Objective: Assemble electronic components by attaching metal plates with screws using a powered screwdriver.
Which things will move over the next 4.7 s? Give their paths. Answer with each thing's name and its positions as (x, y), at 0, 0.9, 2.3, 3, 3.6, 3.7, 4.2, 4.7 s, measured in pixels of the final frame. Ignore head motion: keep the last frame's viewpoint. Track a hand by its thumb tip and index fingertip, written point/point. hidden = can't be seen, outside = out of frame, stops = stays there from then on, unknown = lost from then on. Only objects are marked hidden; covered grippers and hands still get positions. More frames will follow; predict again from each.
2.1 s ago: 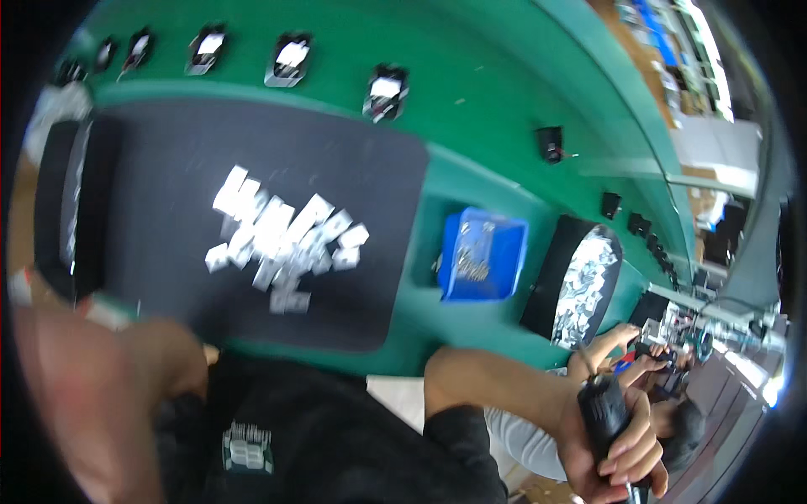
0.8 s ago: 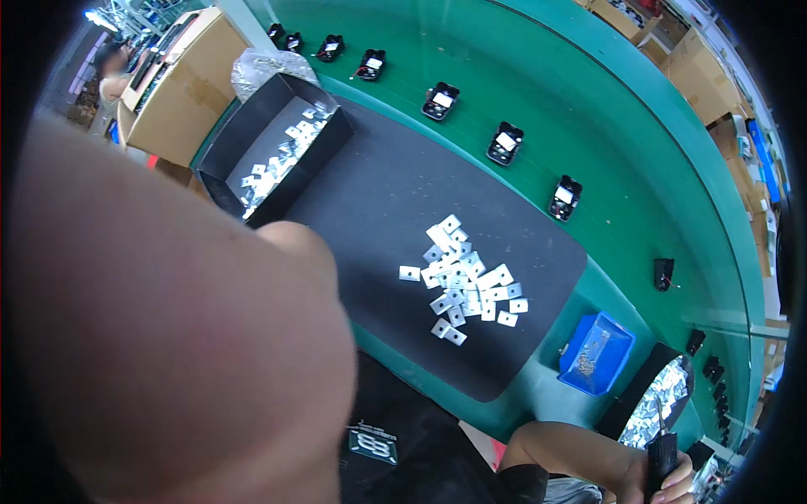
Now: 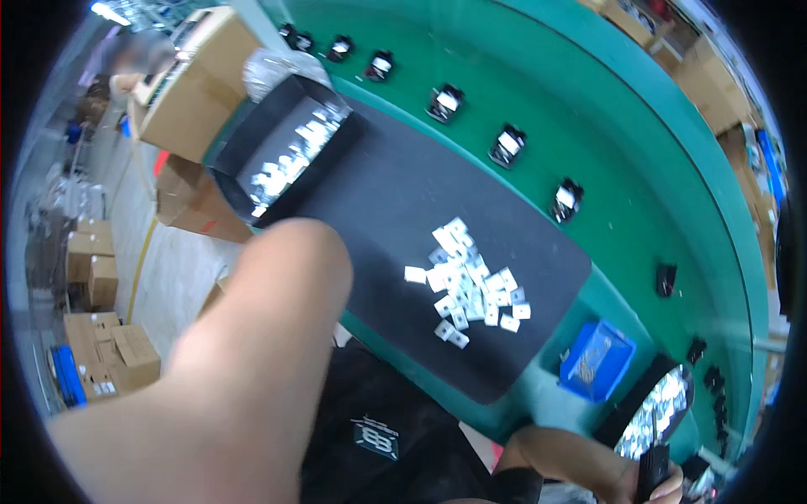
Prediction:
black electric screwdriver: (652, 479) hidden hidden (652, 449) (650, 446) (647, 449) (637, 490) outside
left hand: (271, 433)/(305, 428) (572, 382)/(577, 375) (583, 379)/(587, 372) (630, 378)/(634, 383) (636, 391)/(644, 390) (635, 399)/(643, 400) (625, 392)/(637, 387) (600, 393)/(619, 386)

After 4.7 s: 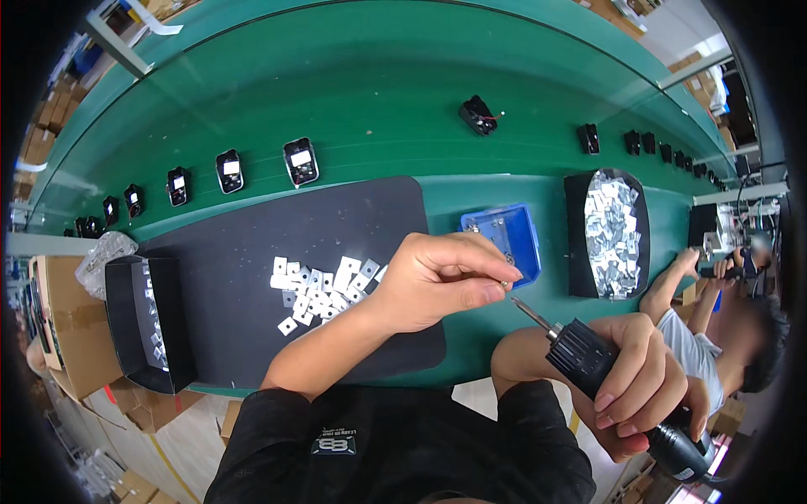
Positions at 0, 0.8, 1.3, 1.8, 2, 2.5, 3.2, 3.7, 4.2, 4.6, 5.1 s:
black electric screwdriver: (624, 394) (619, 389) (619, 391) (618, 388) (619, 386) (622, 386) (646, 397) (639, 404) (636, 400) (622, 346) (587, 330)
black plastic housing with red wire: (478, 115) (478, 115) (478, 115) (478, 115) (478, 115) (478, 115) (454, 117) (382, 208) (365, 231) stops
small silver screw: (507, 286) (504, 297) (509, 294) hidden hidden hidden (553, 325) (543, 327) (555, 309) hidden hidden
left hand: (495, 298)/(508, 279) (497, 310)/(509, 295) (501, 305)/(512, 288) (501, 303)/(520, 291) (506, 300)/(522, 286) (507, 313)/(516, 299) (457, 141)/(449, 117) (364, 227)/(370, 212) (288, 265)/(303, 242) (282, 290)/(279, 261) (306, 290)/(300, 276)
right hand: (633, 453)/(692, 430) (627, 459)/(688, 438) (621, 458)/(684, 445) (613, 459)/(677, 448) (619, 451)/(687, 437) (622, 455)/(682, 440) (658, 455)/(703, 445) (658, 461)/(702, 455) (655, 481)/(703, 478) (669, 432)/(723, 427) (649, 434)/(665, 404)

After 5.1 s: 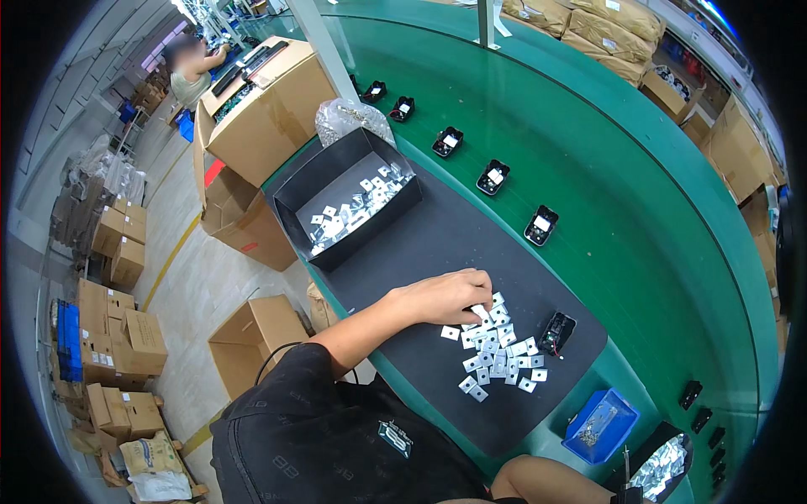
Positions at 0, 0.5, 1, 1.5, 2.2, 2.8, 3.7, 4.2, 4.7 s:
black electric screwdriver: (629, 496) (630, 499) (625, 503) outside (629, 497) (629, 492) (631, 482) outside (634, 495)
black plastic housing with red wire: (556, 333) (556, 333) (556, 333) (556, 333) (556, 333) (559, 332) (603, 396) (598, 388) (597, 403)
small square metal plate: (480, 311) (486, 309) (502, 313) (551, 339) (560, 326) (561, 327) (608, 392) (599, 379) (597, 394)
small silver screw: hidden hidden hidden (615, 459) hidden hidden hidden (614, 408) (606, 392)
left hand: (479, 321)/(486, 309) (481, 319)/(484, 310) (500, 319)/(498, 308) (542, 340)/(545, 332) (554, 326)/(559, 317) (540, 354)/(576, 304) (568, 421)/(638, 371) (562, 411)/(630, 363) (559, 427)/(634, 376)

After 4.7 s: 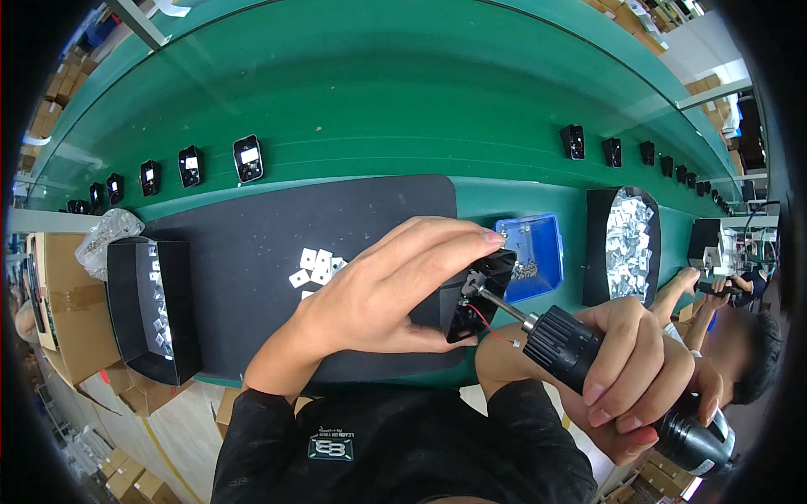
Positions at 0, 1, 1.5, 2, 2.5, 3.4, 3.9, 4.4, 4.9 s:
black electric screwdriver: (618, 381) (614, 388) (648, 409) (682, 418) (683, 422) (619, 348) (596, 341) (628, 417) (629, 420)
black plastic housing with red wire: (482, 296) (487, 303) (384, 133) (347, 141) stops
small square metal plate: (474, 283) (483, 290) (380, 129) (345, 137) stops
left hand: (471, 334)/(499, 238) (470, 332)/(504, 256) (391, 159)/(365, 110) (525, 257)/(531, 240) (536, 270)/(533, 266) (539, 273)/(543, 267) (542, 296)/(552, 282) (514, 318)/(523, 310) (497, 321)/(500, 308)
right hand: (630, 455)/(706, 415) (593, 460)/(679, 448) (639, 477)/(686, 465) (650, 445)/(691, 441) (643, 438)/(693, 436) (662, 430)/(720, 417) (682, 417)/(701, 427) (632, 476)/(693, 466) (609, 482)/(669, 468)

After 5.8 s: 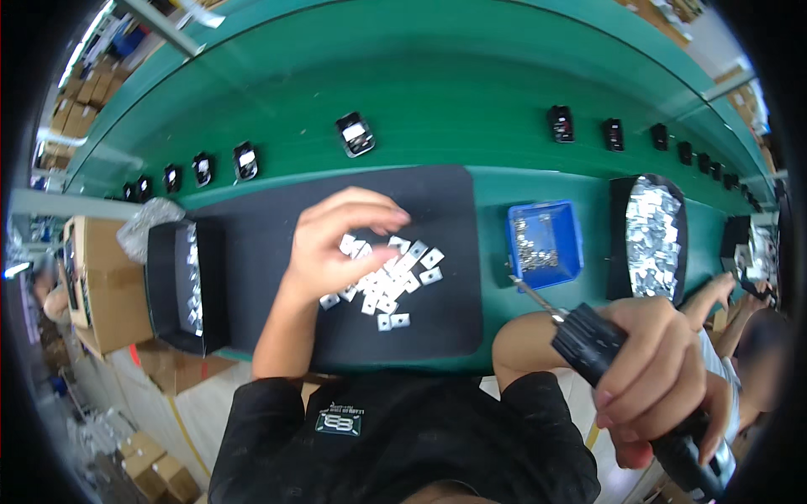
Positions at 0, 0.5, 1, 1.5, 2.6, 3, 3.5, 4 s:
black electric screwdriver: (633, 391) (640, 385) (640, 381) (638, 383) (648, 364) (644, 362) stops
small square metal plate: hidden hidden (369, 227) hidden hidden (368, 226) (403, 196) (415, 196)
small silver screw: (513, 278) (540, 291) (542, 285) (537, 279) (550, 271) (547, 265) (545, 265) (552, 267)
left hand: (398, 261)/(399, 216) (390, 265)/(377, 251) (374, 235)/(367, 220) (437, 186)/(432, 149) (410, 232)/(413, 176) (364, 238)/(359, 223) (399, 201)/(395, 192) (411, 195)/(408, 189)
right hand: (621, 472)/(691, 455) (642, 468)/(695, 456) (642, 462)/(695, 450) (631, 466)/(689, 455) (669, 453)/(717, 451) (666, 453)/(723, 448) (659, 460)/(712, 462) (669, 458)/(716, 451)

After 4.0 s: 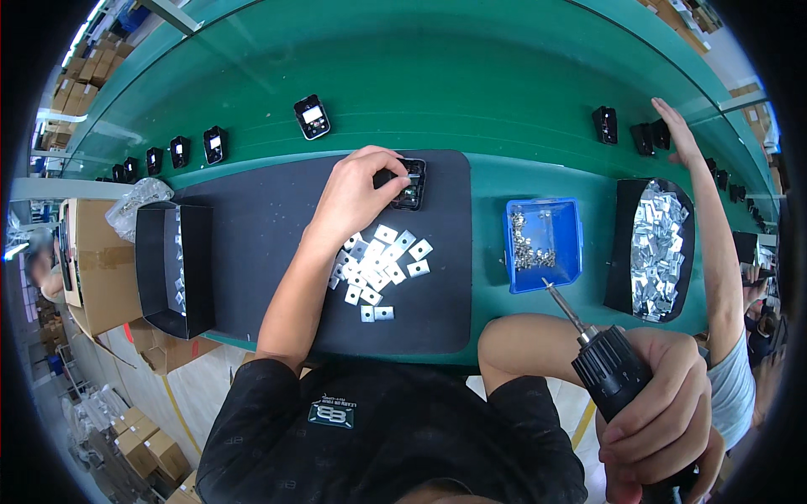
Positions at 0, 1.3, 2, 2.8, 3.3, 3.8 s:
black electric screwdriver: (633, 403) (719, 320) (652, 144) (622, 101) (633, 107) (657, 133)
black plastic housing with red wire: (405, 183) (395, 164) (377, 196) hidden hidden hidden
left hand: (402, 180)/(399, 173) (395, 204)/(389, 122) (391, 224)/(363, 128) (380, 256)/(356, 149) (376, 256)/(355, 150) (368, 230)/(349, 130)

